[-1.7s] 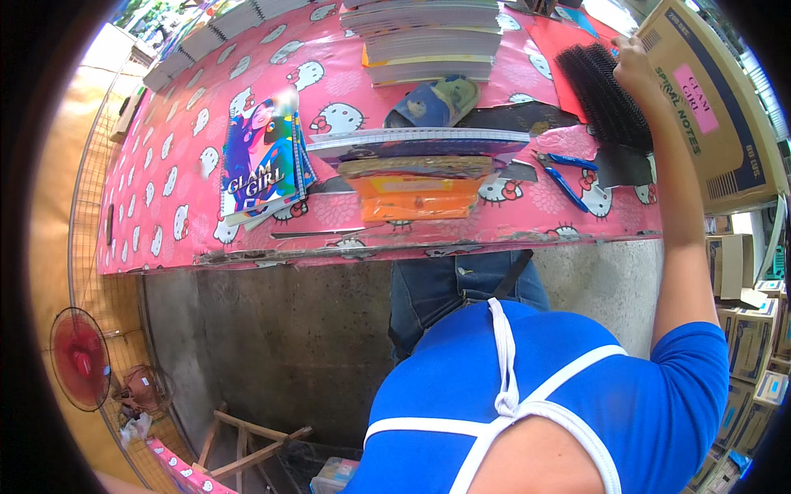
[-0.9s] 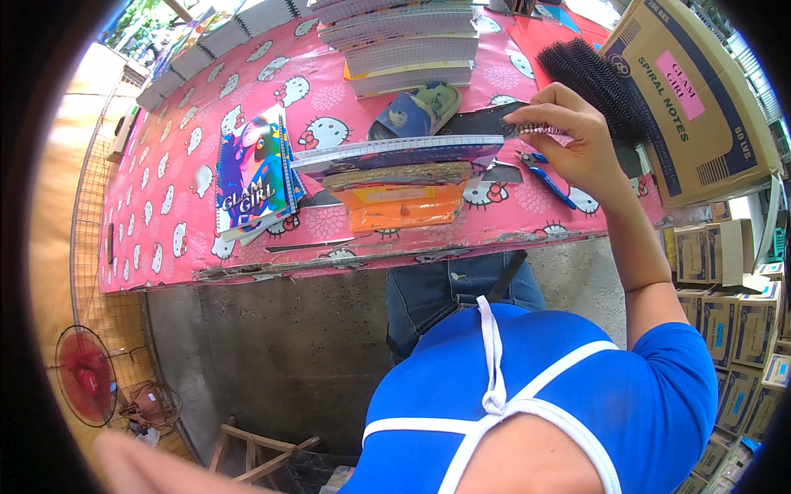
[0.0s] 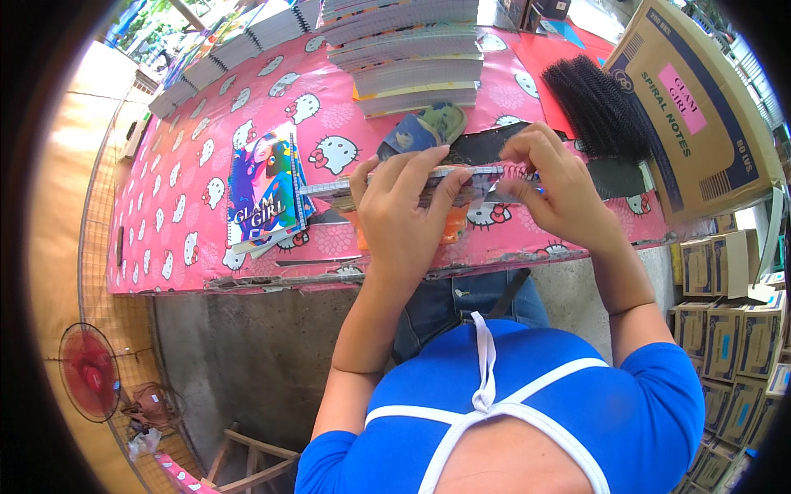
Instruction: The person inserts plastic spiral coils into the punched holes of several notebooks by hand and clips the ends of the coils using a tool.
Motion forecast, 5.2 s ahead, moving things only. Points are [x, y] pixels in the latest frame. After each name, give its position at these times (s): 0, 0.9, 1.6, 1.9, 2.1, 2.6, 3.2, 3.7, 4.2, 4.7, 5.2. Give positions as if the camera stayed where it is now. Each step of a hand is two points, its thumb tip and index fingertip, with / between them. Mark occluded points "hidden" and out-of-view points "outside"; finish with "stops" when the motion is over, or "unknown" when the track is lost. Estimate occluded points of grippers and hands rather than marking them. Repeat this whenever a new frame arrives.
blue and green slipper: [423, 131] [538, 126] [419, 120] [381, 119] [376, 125] hidden hidden [410, 134] stops
blue-handled cutting pliers: [545, 194] [545, 194] [545, 194] [547, 193] [548, 193] [550, 191] [476, 262] [548, 199] stops
Glam Girl notebook: [402, 185] [394, 177] [415, 174] [408, 176] [417, 168] [328, 167] [377, 175] [182, 198] [255, 193] [245, 202] [245, 202]
Glam Girl notebook: hidden hidden hidden hidden hidden hidden hidden hidden hidden [378, 135] [423, 167]
black spiral coil: [509, 172] [501, 170] [481, 156] [456, 150] [428, 150] [431, 132] [447, 163] [223, 170] [292, 185] hidden hidden
left hand: [462, 175]/[450, 168] [455, 182]/[429, 164] [386, 174]/[346, 159] [349, 175]/[314, 157] [346, 182]/[324, 160] [381, 264]/[384, 265] [415, 220]/[409, 215] [153, 117]/[150, 112] [269, 145]/[250, 137] [296, 148]/[292, 122] [351, 186]/[310, 148]
right hand: [508, 177]/[503, 157] [510, 143]/[501, 121] [441, 145]/[415, 108] [418, 136]/[392, 110] [423, 141]/[397, 112] [549, 205]/[556, 179] [484, 242]/[459, 252] [523, 85]/[526, 54] unknown

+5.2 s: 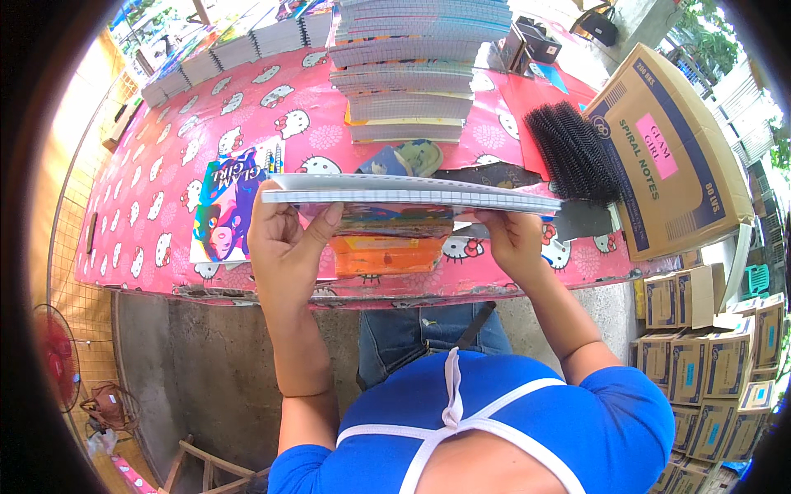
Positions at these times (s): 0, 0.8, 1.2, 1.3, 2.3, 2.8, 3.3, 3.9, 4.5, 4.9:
blue and green slipper: [402, 161] [402, 161] [402, 161] [402, 161] [410, 149] [517, 139] [495, 131] [371, 150] [428, 173] [428, 173]
Glam Girl notebook: [408, 200] [385, 205] [380, 210] [379, 210] [396, 210] [403, 212] [429, 200] [413, 196] [389, 193] [356, 218]
black spiral coil: hidden hidden [514, 192] [512, 200] [498, 208] [509, 204] [488, 190] [450, 185] [387, 177] [420, 215]
left hand: [341, 212]/[306, 169] [457, 217]/[454, 170] [460, 211]/[449, 201] [460, 210]/[451, 200] [452, 217]/[430, 198] [414, 214]/[385, 194] [388, 208]/[354, 193] [346, 207]/[308, 181] [298, 196]/[282, 177] [399, 275]/[401, 255]
right hand: [475, 216]/[470, 204] [546, 120]/[545, 110] [502, 203]/[503, 183] [498, 207]/[498, 188] [441, 167]/[435, 145] [496, 178]/[478, 139] [451, 179]/[436, 145] [404, 173]/[383, 139] [486, 217]/[490, 177] [512, 264]/[517, 239]

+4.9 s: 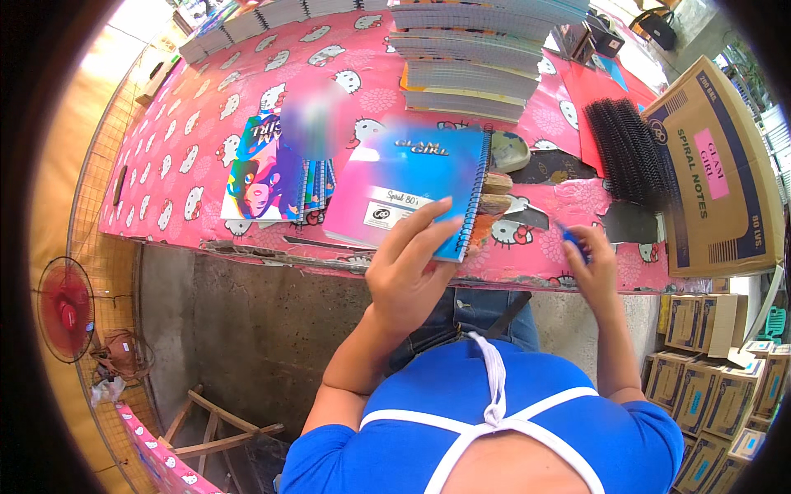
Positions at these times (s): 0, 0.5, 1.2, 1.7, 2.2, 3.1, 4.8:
blue and green slipper: [507, 152] [507, 152] [507, 152] [507, 152] [507, 152] [507, 152] [525, 158]
blue-handled cutting pliers: [572, 241] [491, 281] [584, 228] stops
Glam Girl notebook: [408, 185] [418, 175] [276, 156] stops
Glam Girl notebook: hidden hidden hidden outside [481, 160] [446, 182] [445, 186]
black spiral coil: [476, 191] [484, 182] [321, 150] stops
left hand: [450, 252]/[458, 232] [451, 242]/[456, 236] [239, 195]/[230, 206] [302, 111]/[320, 83] [409, 162]/[374, 101] [505, 202]/[499, 130] [504, 207]/[485, 186]
right hand: [559, 257]/[568, 232] [507, 271]/[484, 281] unknown

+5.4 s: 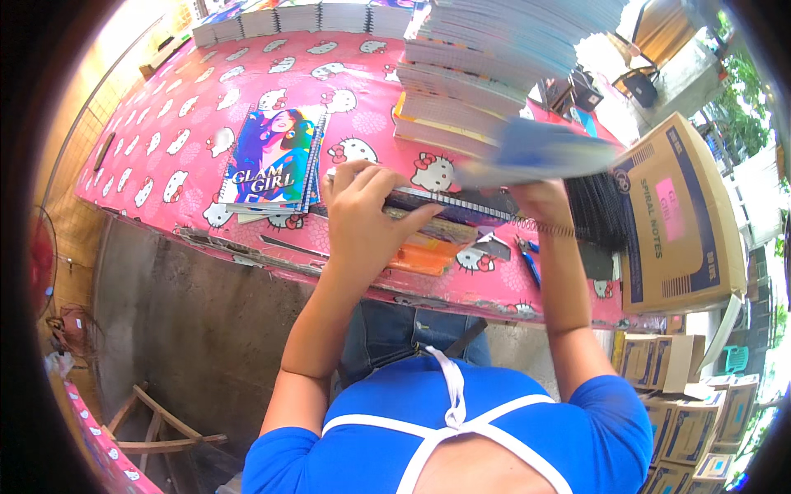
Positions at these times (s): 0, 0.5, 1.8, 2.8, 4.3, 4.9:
blue and green slipper: [538, 154] [502, 132] hidden [421, 173] stops
blue-handled cutting pliers: [529, 256] hidden [475, 281] [530, 262] stops
Glam Girl notebook: [426, 205] [423, 199] [406, 189] [240, 156] [261, 168] [261, 168]
Glam Girl notebook: hidden hidden hidden hidden [467, 195] [420, 206]
black spiral coil: [507, 216] [464, 197] [457, 205] [253, 150] [305, 166] [305, 166]
left hand: [431, 209]/[406, 187] [391, 191]/[357, 157] [426, 259]/[431, 246] [166, 74]/[163, 68] [364, 200]/[322, 157] outside
right hand: [496, 192]/[489, 155] [450, 181]/[437, 145] [470, 298]/[476, 258] [538, 230]/[550, 206] [465, 261]/[489, 219] [602, 168]/[609, 174]

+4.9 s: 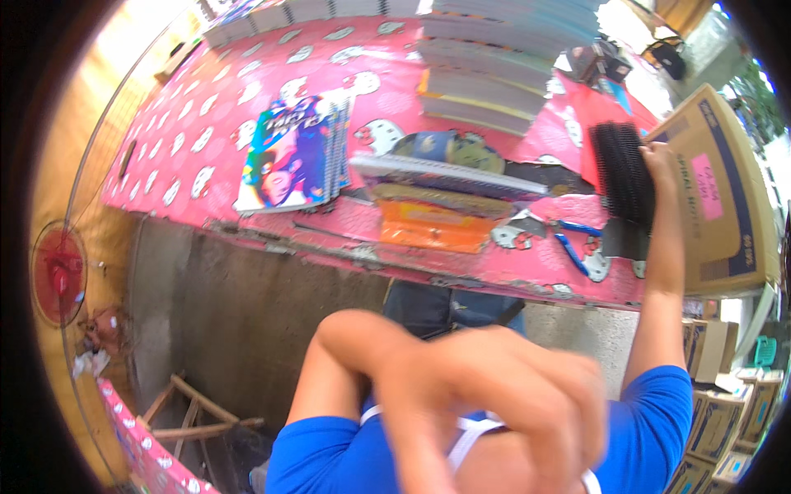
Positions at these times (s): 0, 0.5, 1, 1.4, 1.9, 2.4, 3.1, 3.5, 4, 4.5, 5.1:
blue and green slipper: [447, 152] [447, 152] [447, 152] [447, 152] [447, 152] [446, 135] [588, 142] [545, 106] [487, 93] hidden hidden
blue-handled cutting pliers: [569, 238] [569, 238] [569, 238] [569, 238] [569, 238] [569, 238] [569, 238] [569, 238] [568, 237] [567, 235] [502, 263]
Glam Girl notebook: [447, 179] [447, 179] [454, 171] [452, 176] [458, 180] [454, 177] [478, 180] [474, 173] [462, 169] [353, 160] [427, 165]
black spiral coil: hidden [649, 161] [569, 187] [553, 192] [557, 201] [549, 199] [550, 191] [527, 169] [496, 162] [422, 128] [492, 182]
left hand: outside outside [525, 196]/[523, 153] [521, 194]/[517, 175] [519, 199]/[509, 182] [516, 200]/[500, 178] [461, 179]/[442, 152] [439, 171]/[409, 148] [396, 164]/[373, 138] [338, 200]/[299, 190] [462, 241]/[469, 231]
right hand: [640, 144]/[648, 152] [643, 145]/[641, 131] [570, 194]/[566, 169] [551, 197]/[545, 176] [548, 199]/[546, 178] [486, 167]/[490, 147] [534, 164]/[528, 131] [508, 156]/[493, 117] [461, 146]/[443, 104] [557, 240]/[570, 209] [500, 276]/[495, 253]

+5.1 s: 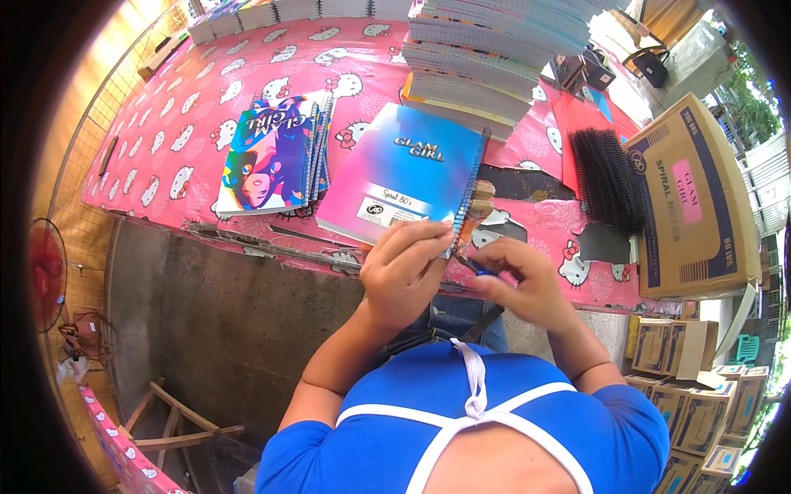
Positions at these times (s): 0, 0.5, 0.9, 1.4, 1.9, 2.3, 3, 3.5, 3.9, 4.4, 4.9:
blue-handled cutting pliers: [482, 269] [536, 236] [574, 237] [574, 237] [574, 237] [574, 237] [574, 237] [574, 237] [574, 237] [574, 237] [590, 224]
Glam Girl notebook: [405, 173] [267, 147] stops
Glam Girl notebook: hidden hidden hidden [427, 84] [472, 167] [438, 182] [434, 184] [425, 183] [427, 184] [436, 180] [436, 180]
black spiral coil: [470, 189] [318, 143] stops
black spiral coil: hidden hidden hidden hidden hidden hidden hidden [543, 213] [547, 210] [496, 231] [482, 281]
left hand: [441, 248]/[448, 238] [210, 194]/[205, 205] [213, 159]/[193, 172] [344, 74]/[361, 57] [393, 161]/[366, 114] [379, 178]/[310, 122] [373, 147]/[322, 121] [500, 211]/[499, 187] [504, 212]/[499, 189] [466, 207]/[482, 180] [482, 201]/[512, 189]
right hand: [479, 282]/[473, 259] [532, 246]/[543, 230] outside [531, 119]/[505, 88] [511, 205]/[513, 190] [489, 234]/[497, 201] [629, 141]/[632, 139] [539, 221]/[541, 199] [537, 220]/[545, 197] [541, 267]/[560, 229] [559, 242]/[566, 215]

